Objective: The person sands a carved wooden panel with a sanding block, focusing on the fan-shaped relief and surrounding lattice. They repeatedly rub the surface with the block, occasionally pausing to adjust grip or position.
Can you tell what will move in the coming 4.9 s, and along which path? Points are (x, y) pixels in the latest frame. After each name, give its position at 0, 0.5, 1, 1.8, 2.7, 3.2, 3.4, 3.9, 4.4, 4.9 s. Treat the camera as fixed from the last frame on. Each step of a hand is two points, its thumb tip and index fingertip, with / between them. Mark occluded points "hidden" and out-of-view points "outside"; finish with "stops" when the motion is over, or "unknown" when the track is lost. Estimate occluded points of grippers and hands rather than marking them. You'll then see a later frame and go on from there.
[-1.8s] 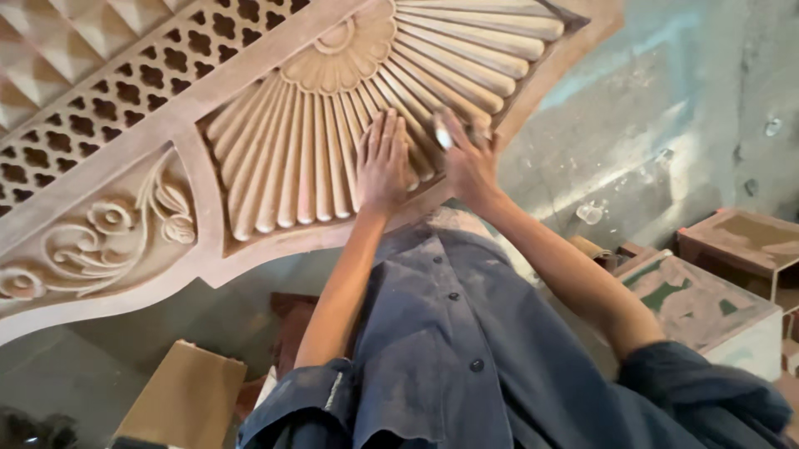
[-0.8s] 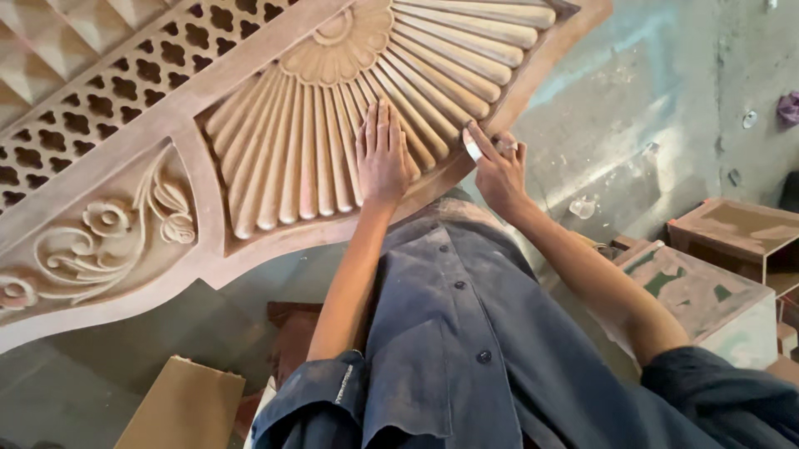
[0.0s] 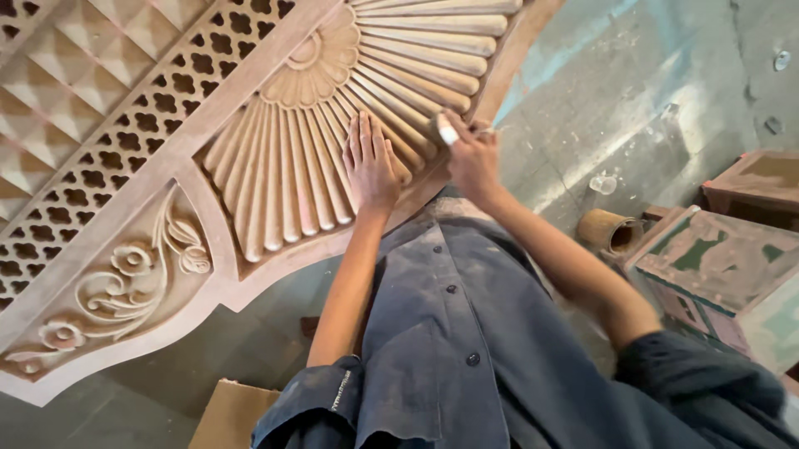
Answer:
small gray folded sandpaper: (446, 117) (459, 135) (467, 97) (420, 172) (390, 91) (375, 99) (443, 147) (419, 114) (387, 99) (442, 126)
left hand: (387, 145)/(372, 120) (386, 146)/(373, 124) (385, 145)/(368, 121) (382, 143)/(370, 119) (390, 151)/(382, 118) (385, 156)/(372, 131) (383, 158)/(373, 135) stops
right hand: (454, 153)/(441, 119) (486, 157)/(465, 131) (471, 131)/(467, 111) (432, 180)/(426, 163) (422, 130)/(415, 116) (418, 125)/(411, 120) (478, 161)/(448, 140) (447, 142)/(411, 117) (411, 130)/(383, 99) (464, 151)/(433, 132)

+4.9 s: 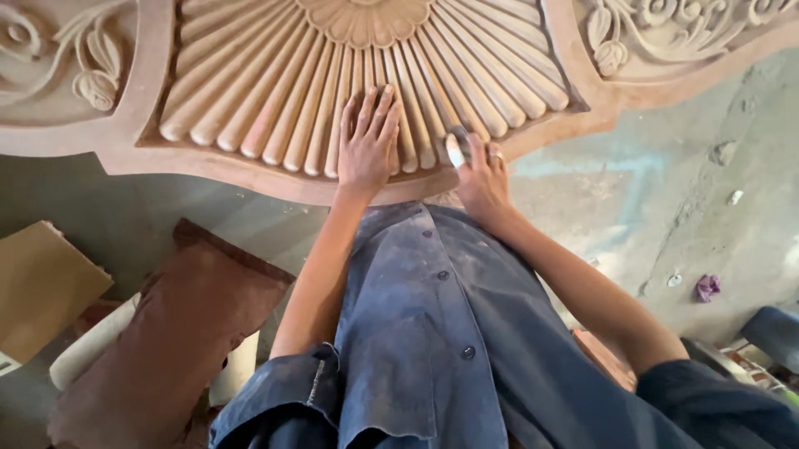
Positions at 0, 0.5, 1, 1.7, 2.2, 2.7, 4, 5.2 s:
small gray folded sandpaper: (457, 136) (467, 156) (437, 121) (452, 162) (428, 130) (410, 107) (392, 44) (442, 129)
left hand: (394, 132)/(394, 103) (391, 130)/(383, 104) (392, 133)/(383, 106) (389, 130)/(372, 102) (388, 132)/(375, 102) stops
right hand: (462, 169)/(447, 136) (486, 192)/(472, 157) (452, 170)/(439, 132) (483, 196)/(461, 157) (449, 164)/(435, 125) (424, 140)/(409, 90) (410, 76)/(402, 57) (449, 145)/(443, 124)

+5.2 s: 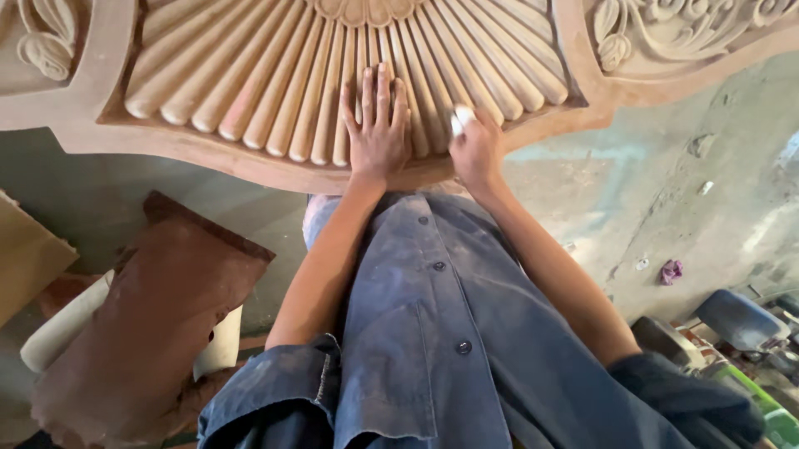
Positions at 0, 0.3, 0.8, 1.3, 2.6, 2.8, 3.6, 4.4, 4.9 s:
small gray folded sandpaper: (457, 115) (440, 92) (407, 49) (360, 36) (414, 41) (426, 116) (431, 73) (504, 111) (527, 59)
left hand: (403, 116)/(393, 80) (407, 119)/(399, 80) (405, 112)/(397, 80) (398, 130)/(390, 87) (400, 114)/(393, 82) (412, 128)/(413, 96) (415, 134)/(424, 97) stops
right hand: (463, 132)/(458, 110) (426, 47)/(423, 31) (411, 70)/(412, 42) (387, 54)/(380, 33) (407, 68)/(389, 37) (445, 115)/(436, 90) (437, 101)/(433, 67) (511, 139)/(507, 112) (519, 93)/(527, 67)

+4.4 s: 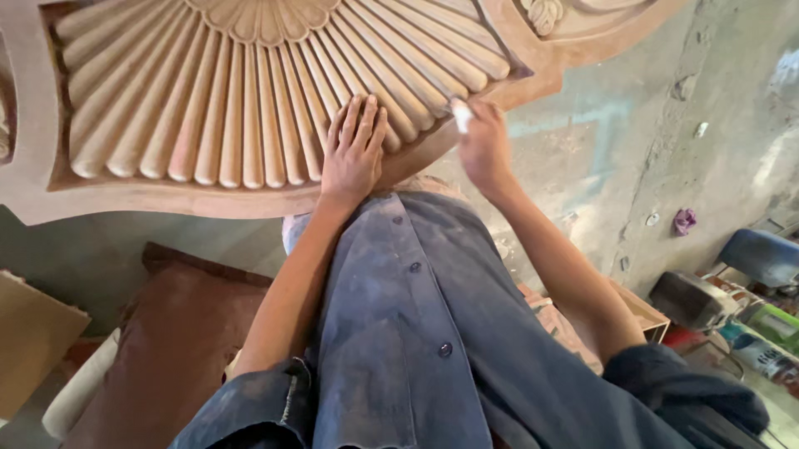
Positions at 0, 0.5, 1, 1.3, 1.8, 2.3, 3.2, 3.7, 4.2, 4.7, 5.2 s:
small gray folded sandpaper: (454, 106) (465, 52) (468, 58) (422, 57) (382, 37) (461, 54) (383, 27) (334, 9) (446, 24) (519, 45) (422, 122)
left hand: (376, 144)/(381, 109) (372, 143)/(377, 107) (372, 144)/(378, 107) (372, 144)/(373, 106) (375, 139)/(376, 104) (373, 139)/(374, 104) (373, 143)/(375, 106) (374, 147)/(373, 117) (379, 74)/(327, 40) (430, 92)/(380, 68) (420, 115)/(416, 118)
right hand: (468, 131)/(457, 106) (465, 85)/(467, 60) (473, 87)/(472, 53) (427, 89)/(435, 73) (388, 86)/(392, 74) (466, 97)/(467, 64) (399, 18)/outside (334, 49)/outside (463, 70)/(459, 37) (526, 61)/(536, 23) (433, 124)/(435, 88)

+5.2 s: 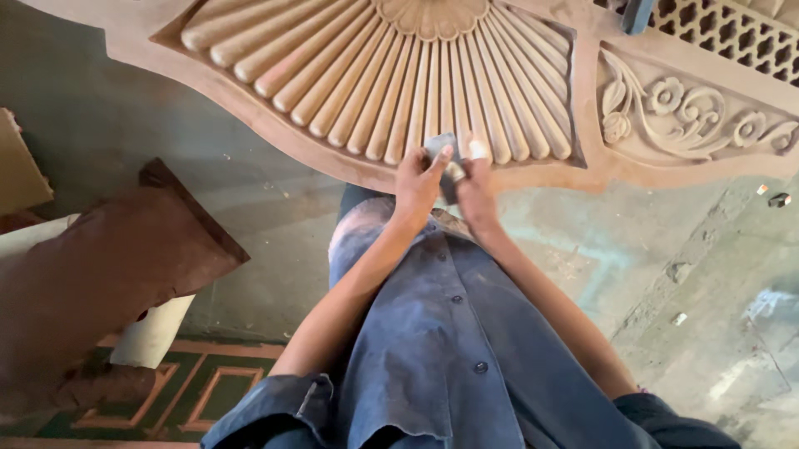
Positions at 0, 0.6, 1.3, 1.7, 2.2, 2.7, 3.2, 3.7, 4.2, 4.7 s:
small gray folded sandpaper: (443, 160) hidden hidden hidden (412, 110) (409, 104) (420, 106) (417, 101) (419, 102) (427, 85)
left hand: (446, 151)/(441, 153) (424, 109)/(417, 92) (412, 105)/(412, 94) (417, 124)/(408, 121) (422, 107)/(398, 100) (421, 104)/(396, 100) (449, 152)/(425, 117) (436, 159)/(417, 123) (435, 160)/(416, 127) (449, 133)/(430, 95)
right hand: (451, 167)/(468, 140) (501, 119)/(519, 93) (491, 114)/(503, 85) (475, 107)/(492, 72) (471, 111)/(489, 74) (468, 108)/(488, 72) (468, 109)/(489, 73) (465, 109)/(486, 75) (470, 101)/(490, 68) (471, 101)/(489, 69)

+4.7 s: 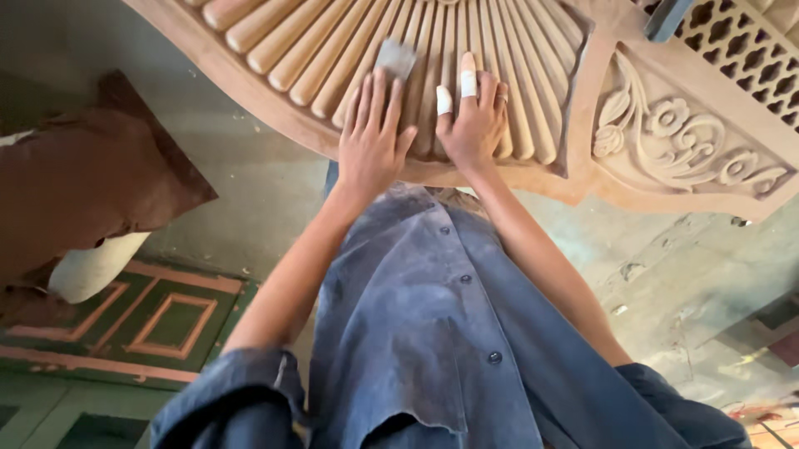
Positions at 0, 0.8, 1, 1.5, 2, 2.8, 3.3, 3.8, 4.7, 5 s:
small gray folded sandpaper: (395, 62) (368, 74) (362, 100) (406, 39) (396, 58) (414, 139) (381, 112) (385, 109) (423, 82) (434, 39)
left hand: (415, 125)/(397, 76) (418, 48)/outside (412, 69)/(406, 32) (432, 72)/(402, 30) (419, 114)/(385, 73) (411, 131)/(402, 98) (382, 156)/(369, 130) (389, 161)/(374, 136) (385, 172)/(375, 149) (379, 173)/(373, 157)
right hand: (446, 88)/(473, 54) (449, 97)/(470, 50) (444, 87)/(473, 50) (444, 98)/(470, 49) (438, 88)/(468, 51) (412, 113)/(400, 82) (423, 139)/(391, 112) (412, 133)/(403, 115) (437, 113)/(420, 104) (446, 77)/(423, 60)

